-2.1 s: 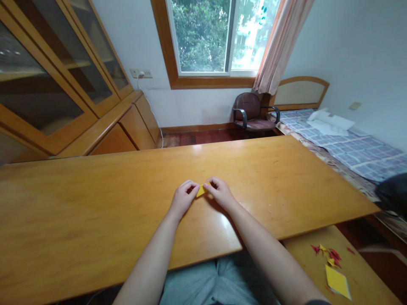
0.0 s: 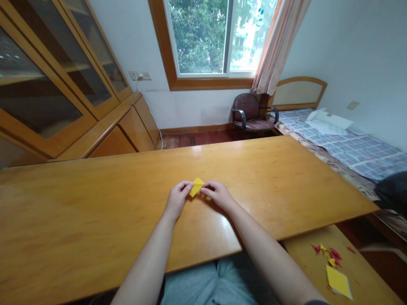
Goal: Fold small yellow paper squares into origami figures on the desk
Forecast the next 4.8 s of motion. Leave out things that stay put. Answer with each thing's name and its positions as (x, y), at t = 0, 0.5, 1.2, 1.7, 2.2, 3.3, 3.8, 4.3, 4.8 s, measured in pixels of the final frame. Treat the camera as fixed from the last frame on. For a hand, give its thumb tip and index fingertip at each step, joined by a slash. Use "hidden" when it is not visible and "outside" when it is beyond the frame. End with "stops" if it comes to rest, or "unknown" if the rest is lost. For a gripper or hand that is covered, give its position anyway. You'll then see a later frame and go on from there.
left hand: (193, 185)/(194, 187) (194, 184)/(195, 182) (194, 185)/(196, 182) (203, 193)/(201, 183) (196, 185)/(194, 181) (192, 184)/(189, 176) (189, 186)/(193, 185) (196, 191)/(197, 187) (196, 189)/(194, 190)
right hand: (201, 190)/(201, 191) (201, 189)/(201, 191) (201, 189)/(201, 190) (203, 187)/(206, 190) (201, 191)/(205, 194) (208, 188)/(199, 187) (210, 189)/(200, 187) (206, 189)/(201, 186) (203, 187)/(203, 190)

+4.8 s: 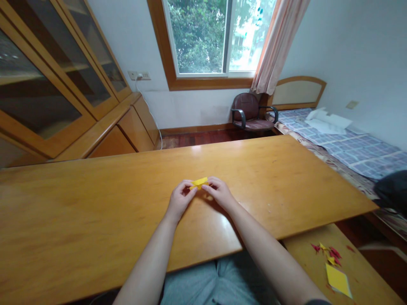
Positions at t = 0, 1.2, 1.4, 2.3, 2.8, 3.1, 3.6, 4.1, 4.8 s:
small folded yellow paper: (200, 183) (201, 186) (202, 187) (202, 190) (198, 187) (199, 187) (200, 188) (203, 191) (203, 190)
right hand: (203, 187)/(203, 190) (204, 185)/(207, 187) (204, 186)/(207, 186) (203, 188)/(206, 179) (201, 188)/(202, 190) (202, 187)/(203, 189) (203, 186)/(203, 188) (202, 186)/(206, 188) (203, 186)/(207, 189)

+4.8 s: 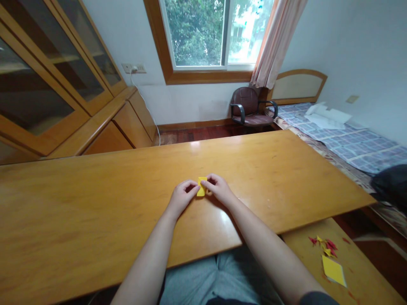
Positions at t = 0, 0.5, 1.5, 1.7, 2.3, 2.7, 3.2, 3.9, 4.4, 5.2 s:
small folded yellow paper: (202, 186) (202, 187) (198, 183) (198, 183) (198, 183) (196, 181) (195, 180) (192, 179) (199, 184) (204, 184)
left hand: (200, 187)/(199, 189) (199, 187)/(199, 189) (196, 184)/(196, 186) (196, 184)/(196, 186) (196, 183)/(196, 187) (194, 183)/(194, 185) (193, 182)/(192, 184) (191, 181)/(190, 184) (197, 185)/(195, 188) (199, 188)/(199, 189)

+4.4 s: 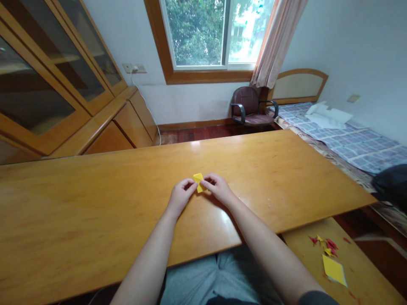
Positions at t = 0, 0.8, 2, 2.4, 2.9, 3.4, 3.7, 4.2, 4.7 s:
small folded yellow paper: (199, 183) (204, 183) (202, 189) stops

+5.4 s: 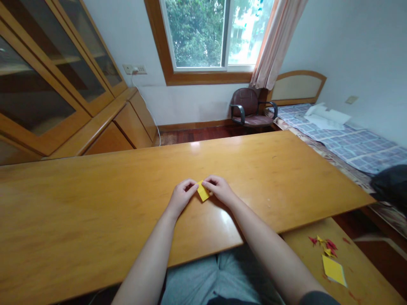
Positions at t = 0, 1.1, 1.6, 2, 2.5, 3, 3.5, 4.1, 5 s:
small folded yellow paper: (202, 191) (197, 189) (196, 191) (194, 189) (191, 186) (194, 185) (200, 183) stops
left hand: (198, 186)/(198, 190) (197, 184)/(196, 186) (198, 186)/(197, 189) (193, 183)/(194, 185) (188, 179)/(188, 182) (193, 180)/(192, 180) (200, 186)/(201, 184) (198, 185)/(198, 182) (195, 182)/(193, 178)
right hand: (203, 184)/(203, 187) (201, 187)/(202, 191) (200, 189)/(201, 192) (200, 189)/(201, 192) (202, 187)/(202, 190) (202, 186)/(200, 182) (208, 180)/(207, 179) (204, 181)/(204, 184) (205, 180)/(207, 179)

